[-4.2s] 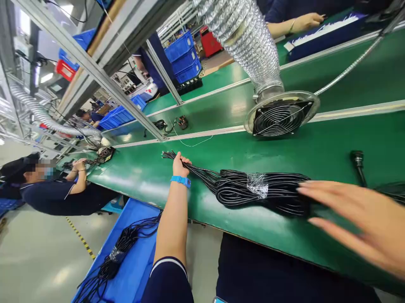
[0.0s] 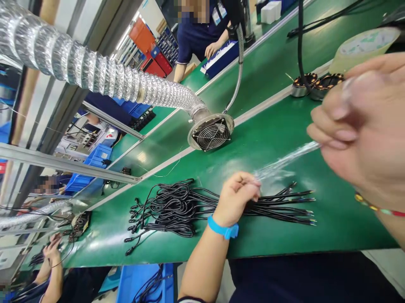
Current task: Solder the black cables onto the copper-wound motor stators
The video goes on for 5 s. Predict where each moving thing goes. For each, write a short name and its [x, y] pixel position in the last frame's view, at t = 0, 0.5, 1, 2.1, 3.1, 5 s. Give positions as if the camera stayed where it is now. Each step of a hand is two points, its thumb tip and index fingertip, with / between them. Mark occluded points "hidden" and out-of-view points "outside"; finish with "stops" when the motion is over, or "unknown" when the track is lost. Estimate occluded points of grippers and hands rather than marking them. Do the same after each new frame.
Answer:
bundle of black cables: [187, 206] [187, 206] [187, 206] [187, 206] [165, 217] [180, 201]
clear plastic wrap: [285, 160] [261, 211] [278, 227] [151, 135] stops
thin solder wire: [168, 173] [168, 173] [168, 173] [168, 173] [168, 173] [181, 171]
left hand: [271, 181]/[258, 188] [260, 205]/[252, 217] [299, 219]/[279, 209] [172, 174]/[175, 172] [139, 209]/[149, 195] [242, 174]/[243, 179]

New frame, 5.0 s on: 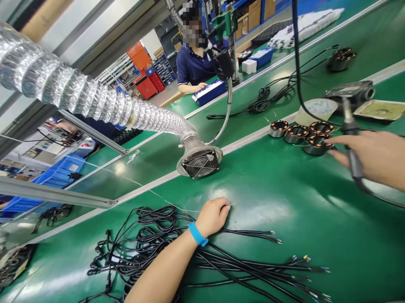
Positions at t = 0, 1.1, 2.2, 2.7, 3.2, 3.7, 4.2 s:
soldering iron: hidden [249, 209] [255, 206] [262, 200] [280, 192] [266, 196] [255, 207]
copper-wound motor stator: hidden [237, 206] [243, 202] [246, 198] stops
black cable: hidden hidden hidden [197, 223] [190, 216] [191, 220] [189, 222]
thin solder wire: [165, 199] [140, 200] [150, 199] [156, 194] stops
left hand: [229, 208]/[230, 213] [224, 203]/[222, 206] [237, 218]/[233, 224] [249, 236]/[243, 227] [236, 212]/[229, 219] [233, 211]/[238, 216] [241, 212]/[232, 226]

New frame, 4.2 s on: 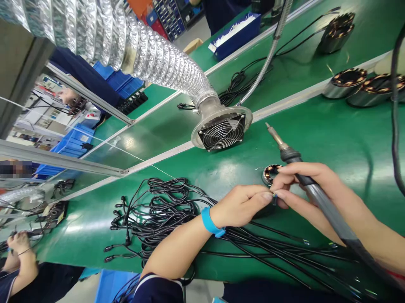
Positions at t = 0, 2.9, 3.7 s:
soldering iron: [313, 189] hidden [281, 184]
black cable: [206, 198] [204, 193] [199, 191]
thin solder wire: [155, 167] [173, 170] [165, 170]
left hand: [284, 194]/[261, 207] [254, 171]/[253, 176] [254, 172]/[253, 176]

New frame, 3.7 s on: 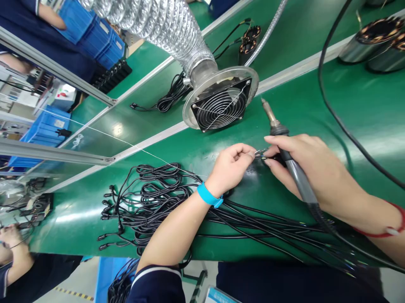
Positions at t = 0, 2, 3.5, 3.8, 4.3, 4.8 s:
soldering iron: [291, 164] hidden [317, 169] [311, 175] [347, 173] [353, 208]
copper-wound motor stator: [276, 155] [284, 155] [277, 156] [277, 158] [284, 156] [284, 156]
black cable: [193, 177] [203, 178] [200, 180] [200, 180] [201, 179] [204, 179]
thin solder wire: [152, 155] [173, 158] [171, 154] [172, 156] [170, 159] [174, 158]
left hand: [256, 152]/[255, 157] [261, 161]/[261, 167] [267, 165]/[273, 167] [254, 163]/[260, 169] [258, 164]/[262, 168] [257, 163]/[264, 168]

